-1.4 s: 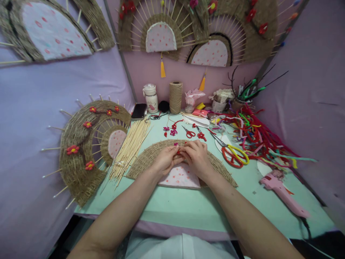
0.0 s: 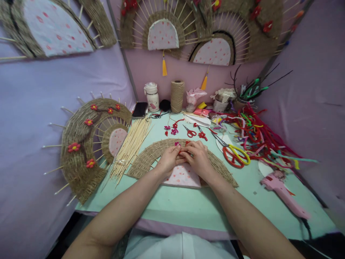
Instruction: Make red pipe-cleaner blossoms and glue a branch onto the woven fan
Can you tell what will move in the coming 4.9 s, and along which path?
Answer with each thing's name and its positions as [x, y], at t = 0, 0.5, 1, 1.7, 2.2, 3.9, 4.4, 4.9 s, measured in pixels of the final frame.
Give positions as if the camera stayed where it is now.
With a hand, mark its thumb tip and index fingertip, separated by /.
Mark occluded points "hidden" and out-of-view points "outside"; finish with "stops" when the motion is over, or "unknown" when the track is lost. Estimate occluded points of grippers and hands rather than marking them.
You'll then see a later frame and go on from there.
red pipe-cleaner blossom: [188, 143] [188, 143] [188, 143] [185, 144] [189, 144] hidden [178, 129] [177, 130]
magenta pipe-cleaner blossom: [177, 144] [177, 144] [177, 144] [178, 145] [178, 145] hidden [173, 131] [173, 131]
left hand: [182, 145]/[185, 150] [184, 145]/[187, 151] [184, 146]/[187, 151] [186, 147]/[183, 139] [178, 139]/[177, 138] [160, 129]/[159, 134] [157, 127]/[158, 127] [171, 140]/[174, 140]
right hand: [181, 150]/[180, 153] [180, 151]/[180, 154] [182, 150]/[182, 154] [186, 144]/[184, 146] [192, 139]/[189, 140] unknown

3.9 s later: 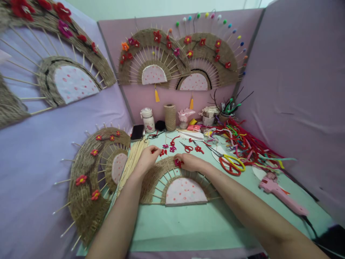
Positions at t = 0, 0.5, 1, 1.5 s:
left hand: [162, 149]/[161, 153] [157, 147]/[158, 147] [172, 158]/[175, 158] [176, 165]/[180, 168]

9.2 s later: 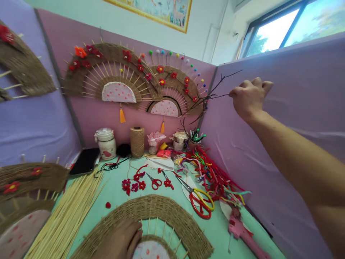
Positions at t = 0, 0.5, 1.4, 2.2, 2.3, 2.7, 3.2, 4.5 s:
dark brown branch: [209, 97] [149, 132] [126, 168] [112, 173] [111, 175] [110, 177] [116, 202] [153, 202]
left hand: [138, 229]/[143, 226] [125, 179]/[121, 166] [118, 177]/[120, 175] [98, 181]/[103, 179] [101, 184]/[105, 182] [90, 196]/[99, 188] [118, 203]/[111, 203] [134, 210]/[136, 209]
right hand: [230, 91]/[229, 95] [172, 132]/[171, 135] [145, 165]/[145, 167] [127, 171]/[127, 173] [122, 175]/[123, 178] [129, 168]/[129, 170] [130, 195]/[130, 194] [174, 202]/[172, 203]

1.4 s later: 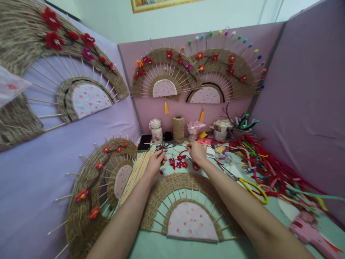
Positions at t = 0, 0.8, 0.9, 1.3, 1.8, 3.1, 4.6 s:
dark brown branch: [171, 147] [163, 148] [162, 150] [162, 151] [168, 167] [194, 175] [196, 175]
left hand: [168, 151]/[168, 151] [156, 151]/[158, 152] [158, 153]/[159, 153] [153, 158]/[157, 156] [169, 168]/[164, 167] [180, 177]/[181, 177] [179, 178]/[182, 179]
right hand: [186, 147]/[186, 149] [173, 149]/[172, 151] [169, 151]/[170, 154] [174, 147]/[174, 149] [176, 164]/[176, 165] [215, 180]/[213, 181] [214, 190]/[213, 185]

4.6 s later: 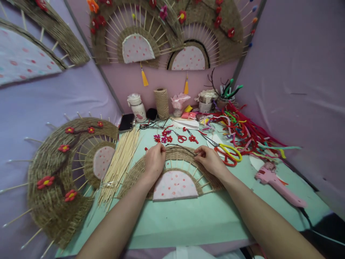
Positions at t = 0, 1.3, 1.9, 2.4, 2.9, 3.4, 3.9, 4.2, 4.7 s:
dark brown branch: [179, 147] [178, 144] [168, 147] stops
red and yellow scissors: [224, 151] [224, 151] [221, 150] [228, 144] [198, 152] [195, 158] stops
left hand: [163, 152]/[166, 152] [184, 150]/[184, 151] [173, 148]/[173, 149] [172, 148]/[173, 149] [169, 148]/[172, 148] [171, 148]/[173, 150] [169, 148]/[172, 149] stops
right hand: [196, 157]/[195, 154] [184, 160]/[188, 162] [222, 153]/[227, 154] [227, 144]/[232, 146] [197, 162]/[197, 151] [195, 167]/[195, 158] stops

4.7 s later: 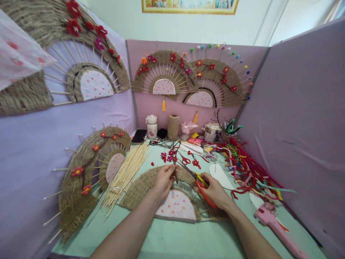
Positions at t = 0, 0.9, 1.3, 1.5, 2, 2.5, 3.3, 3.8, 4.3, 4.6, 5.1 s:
dark brown branch: [175, 163] [179, 164] [181, 167] [180, 165] [193, 158] [193, 160] [194, 170] [199, 178] [202, 180] stops
red and yellow scissors: [197, 179] [198, 178] [197, 178] [195, 178] [207, 174] [222, 174] [228, 179] stops
left hand: [176, 164]/[177, 166] [181, 170]/[181, 170] [183, 172]/[183, 173] [181, 171]/[182, 174] [198, 161]/[194, 167] [202, 164]/[196, 162] [191, 170]/[188, 166] [181, 172]/[189, 169] [184, 172]/[191, 170] [181, 170]/[187, 167] [182, 171]/[189, 169]
right hand: [196, 188]/[199, 182] [198, 186]/[200, 176] [196, 184]/[199, 178] [194, 183]/[199, 180] [204, 176]/[210, 178] [223, 176]/[228, 178] [202, 178]/[201, 182] [213, 196]/[212, 202] [215, 197]/[213, 200] stops

